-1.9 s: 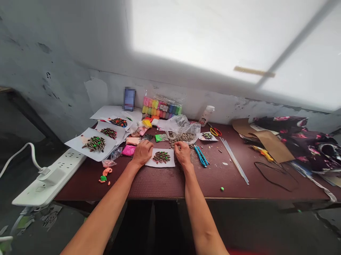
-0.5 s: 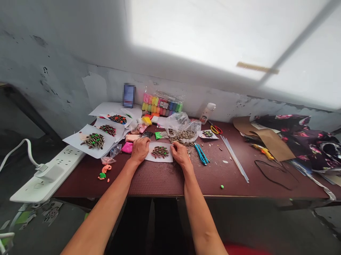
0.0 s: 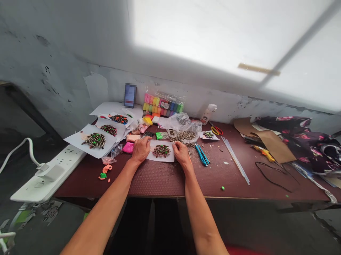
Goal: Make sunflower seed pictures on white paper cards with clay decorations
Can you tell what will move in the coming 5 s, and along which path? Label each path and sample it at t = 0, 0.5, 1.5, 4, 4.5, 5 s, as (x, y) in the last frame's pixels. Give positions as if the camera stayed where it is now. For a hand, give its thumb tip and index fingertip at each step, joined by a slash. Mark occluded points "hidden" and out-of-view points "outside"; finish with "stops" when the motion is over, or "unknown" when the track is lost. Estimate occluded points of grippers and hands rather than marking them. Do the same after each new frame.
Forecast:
white card with sunflower seed hedgehog: (161, 151) (158, 150) (162, 141) (107, 125) stops
left hand: (149, 141)/(152, 139) (146, 137)/(149, 136) (141, 139)/(146, 135) (152, 149)/(155, 143) (151, 148)/(155, 144) (151, 145)/(154, 142)
right hand: (173, 144)/(171, 146) (168, 145)/(170, 147) (171, 144)/(170, 143) (118, 126)/(120, 129) (122, 132)/(121, 130) (136, 131)/(135, 126)

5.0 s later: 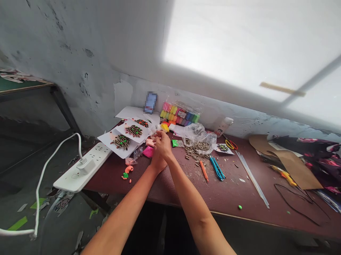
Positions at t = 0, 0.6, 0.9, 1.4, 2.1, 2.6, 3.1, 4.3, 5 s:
plain white paper card: (179, 130) (179, 130) (179, 130) (179, 130) (180, 131) (181, 130) (179, 130) (173, 140) (174, 157)
left hand: (167, 152)/(170, 149) (167, 152)/(170, 149) (167, 152)/(169, 151) (168, 152)/(169, 152) (168, 152)/(168, 151) (167, 152)/(169, 151) (168, 152)/(169, 152) (169, 141)/(167, 139) (164, 146)/(164, 142)
right hand: (156, 138)/(155, 133) (180, 150)/(176, 148) (176, 150)/(173, 150) (175, 138)/(173, 135) (177, 137)/(177, 138) (177, 135)/(177, 137) (180, 134)/(179, 136) (181, 148)/(178, 147) (184, 160)/(184, 162)

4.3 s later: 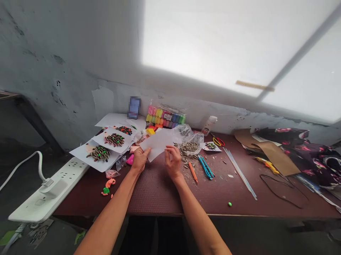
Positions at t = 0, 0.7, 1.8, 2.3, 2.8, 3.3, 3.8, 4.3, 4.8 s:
plain white paper card: (157, 144) (161, 161) (164, 169) (164, 170) (165, 167) (163, 167) (161, 166) stops
orange pen: (193, 172) (193, 172) hidden (193, 171) (179, 161) (173, 155) (171, 159) (164, 159) (163, 159)
left hand: (153, 146)/(153, 144) (150, 151)/(150, 147) (161, 173)/(164, 165) (165, 176)/(167, 166) (162, 170)/(163, 162) (153, 156)/(157, 152) (151, 168)/(154, 162) (152, 167)/(153, 157) (151, 167)/(153, 156)
right hand: (166, 151)/(164, 151) (172, 163)/(172, 166) (187, 166)/(188, 165) (190, 166)/(193, 172) (175, 157)/(177, 159) (166, 154)/(169, 155) (162, 158)/(162, 161) (157, 160)/(156, 161) (156, 160)/(155, 162)

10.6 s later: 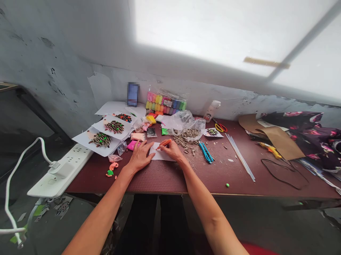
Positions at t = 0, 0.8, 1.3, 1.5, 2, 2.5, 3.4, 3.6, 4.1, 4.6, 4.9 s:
orange pen: (164, 144) (166, 144) (169, 144) (170, 144) (170, 144) (171, 144) (178, 145) (179, 146) (181, 148) stops
right hand: (160, 146)/(158, 148) (161, 146)/(159, 148) (165, 145)/(162, 148) (166, 145)/(164, 148) (166, 146)/(163, 148) (167, 146)/(165, 147) (174, 147)/(171, 148) (175, 148)/(173, 149) (176, 150)/(174, 152) stops

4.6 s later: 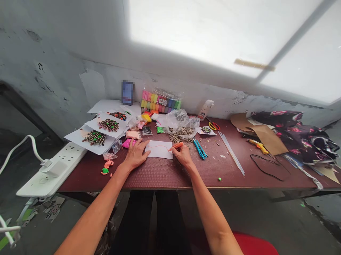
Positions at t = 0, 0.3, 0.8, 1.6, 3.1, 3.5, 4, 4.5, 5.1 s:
orange pen: (176, 146) (177, 147) (178, 146) (156, 143) (156, 144) (159, 146) (166, 149) (173, 148) (174, 147)
right hand: (172, 148)/(170, 151) (173, 149)/(170, 151) (173, 148)/(170, 151) (150, 144)/(149, 146) (151, 145)/(149, 148) (154, 148)/(151, 151) (162, 151)/(158, 154) (169, 151)/(166, 154) (171, 150)/(168, 153)

